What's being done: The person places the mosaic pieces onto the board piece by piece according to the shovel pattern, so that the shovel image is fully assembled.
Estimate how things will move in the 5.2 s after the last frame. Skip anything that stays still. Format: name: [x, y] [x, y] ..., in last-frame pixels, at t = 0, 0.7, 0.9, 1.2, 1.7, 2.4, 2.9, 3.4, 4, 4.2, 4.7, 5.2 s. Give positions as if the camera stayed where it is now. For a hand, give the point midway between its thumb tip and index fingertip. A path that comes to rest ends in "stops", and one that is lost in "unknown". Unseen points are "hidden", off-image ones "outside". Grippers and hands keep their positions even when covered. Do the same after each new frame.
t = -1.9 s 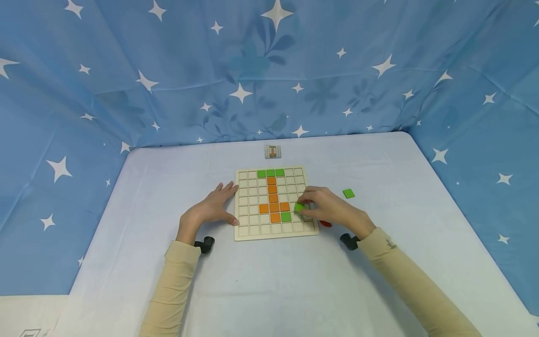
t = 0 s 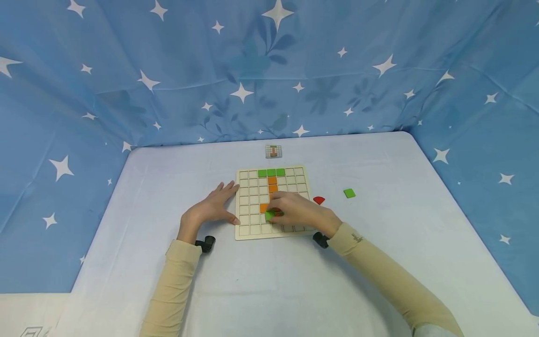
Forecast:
right hand: [272, 219] [267, 221] [267, 221] [268, 221] [273, 221] [291, 215] [306, 213] [322, 213] [335, 208] [337, 208] [343, 203] [351, 196]

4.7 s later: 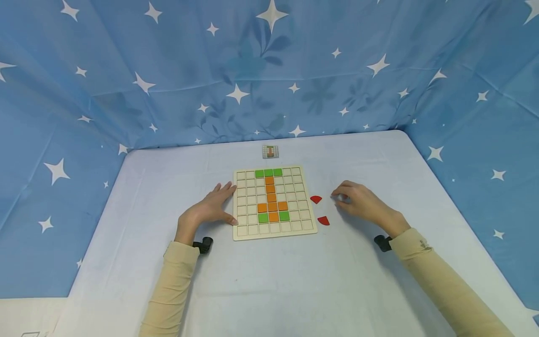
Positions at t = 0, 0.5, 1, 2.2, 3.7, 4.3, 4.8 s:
green square tile: hidden [347, 191] [346, 191] [340, 194] [309, 202] [297, 207] [288, 214]
right hand: [339, 201] [347, 195] [350, 194] [346, 197] [314, 205] [301, 211] [293, 216]

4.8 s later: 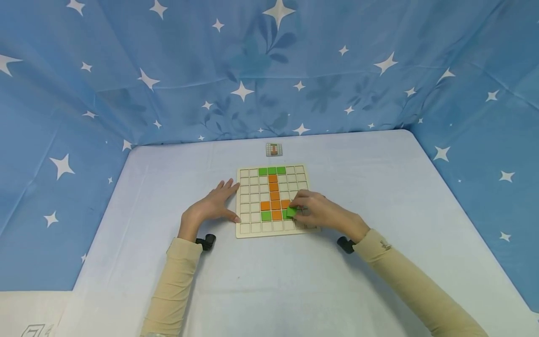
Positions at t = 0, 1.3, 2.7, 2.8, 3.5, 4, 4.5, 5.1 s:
green square tile: [291, 213] [278, 225] stops
right hand: [296, 215] [282, 228] [303, 216] [305, 214] [318, 204] [324, 201] stops

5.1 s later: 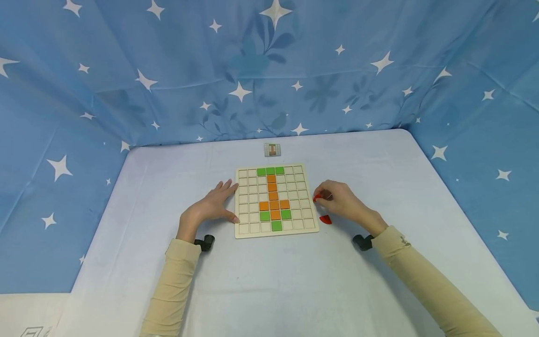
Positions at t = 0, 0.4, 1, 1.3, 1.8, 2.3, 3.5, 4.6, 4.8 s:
red quarter-circle tile: [318, 197] [313, 197] [303, 199] [295, 201] [284, 206] [274, 217] [266, 226] stops
right hand: [320, 200] [316, 198] [305, 201] [298, 201] [286, 206] [275, 215] [266, 225] [271, 224] [275, 222]

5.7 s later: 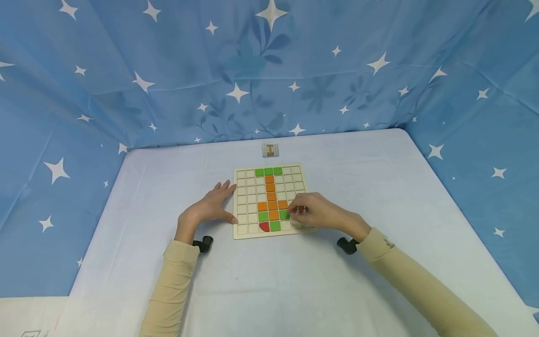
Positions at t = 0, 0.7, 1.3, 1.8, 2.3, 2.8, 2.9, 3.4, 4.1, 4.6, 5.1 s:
red quarter-circle tile: hidden hidden [323, 217] [323, 217] [323, 212] [311, 215] [308, 216] [297, 218] [286, 225] [284, 224] hidden
right hand: [295, 217] [315, 214] [328, 219] [329, 220] [326, 216] [313, 214] [311, 214] [299, 218] [288, 225] [285, 227] unknown

